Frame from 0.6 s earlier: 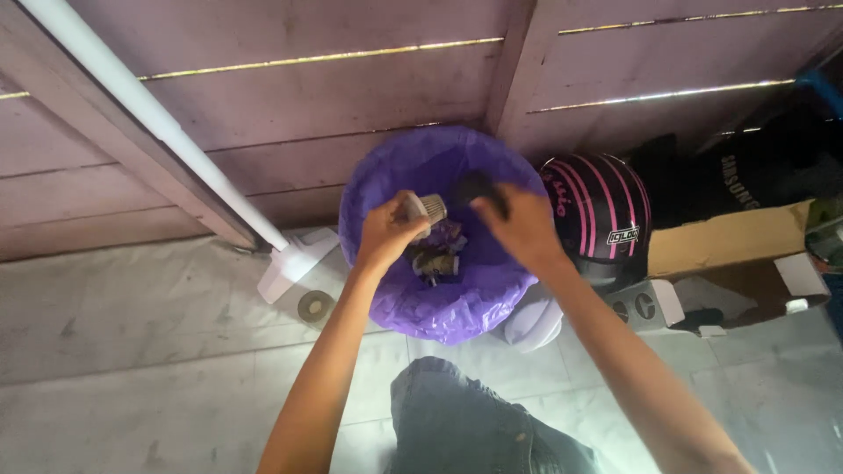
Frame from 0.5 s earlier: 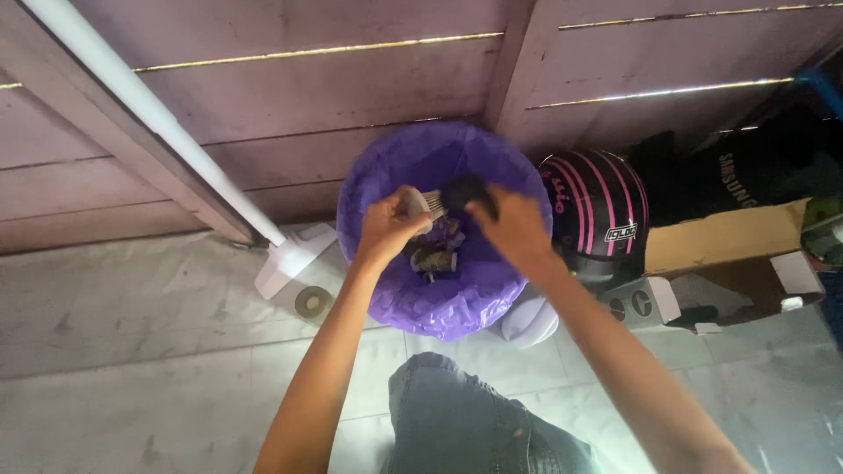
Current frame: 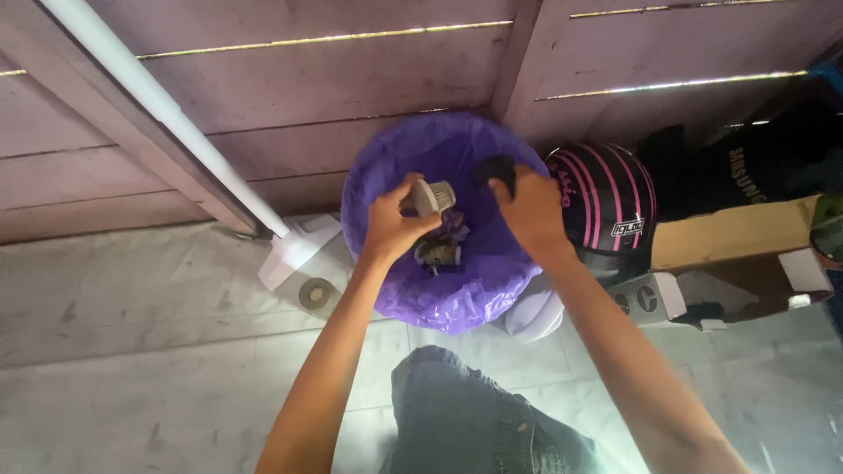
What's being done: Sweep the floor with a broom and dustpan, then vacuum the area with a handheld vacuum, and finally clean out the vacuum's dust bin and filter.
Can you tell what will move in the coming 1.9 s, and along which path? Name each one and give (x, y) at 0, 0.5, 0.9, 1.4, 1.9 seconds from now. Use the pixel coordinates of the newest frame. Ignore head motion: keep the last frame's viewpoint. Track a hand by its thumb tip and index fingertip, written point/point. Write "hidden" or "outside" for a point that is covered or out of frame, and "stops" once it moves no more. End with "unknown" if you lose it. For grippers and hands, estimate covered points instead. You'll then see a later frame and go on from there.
black cloth: (494, 174) (492, 173) (484, 180) (475, 207) (481, 190)
left hand: (438, 220)/(423, 176) (443, 232)/(430, 176) (452, 226)/(413, 148) (420, 177)/(412, 162) (430, 185)/(426, 170)
right hand: (480, 185)/(501, 180) (495, 178)/(507, 188) (468, 195)/(476, 184) (479, 225)/(492, 191) (478, 213)/(488, 186)

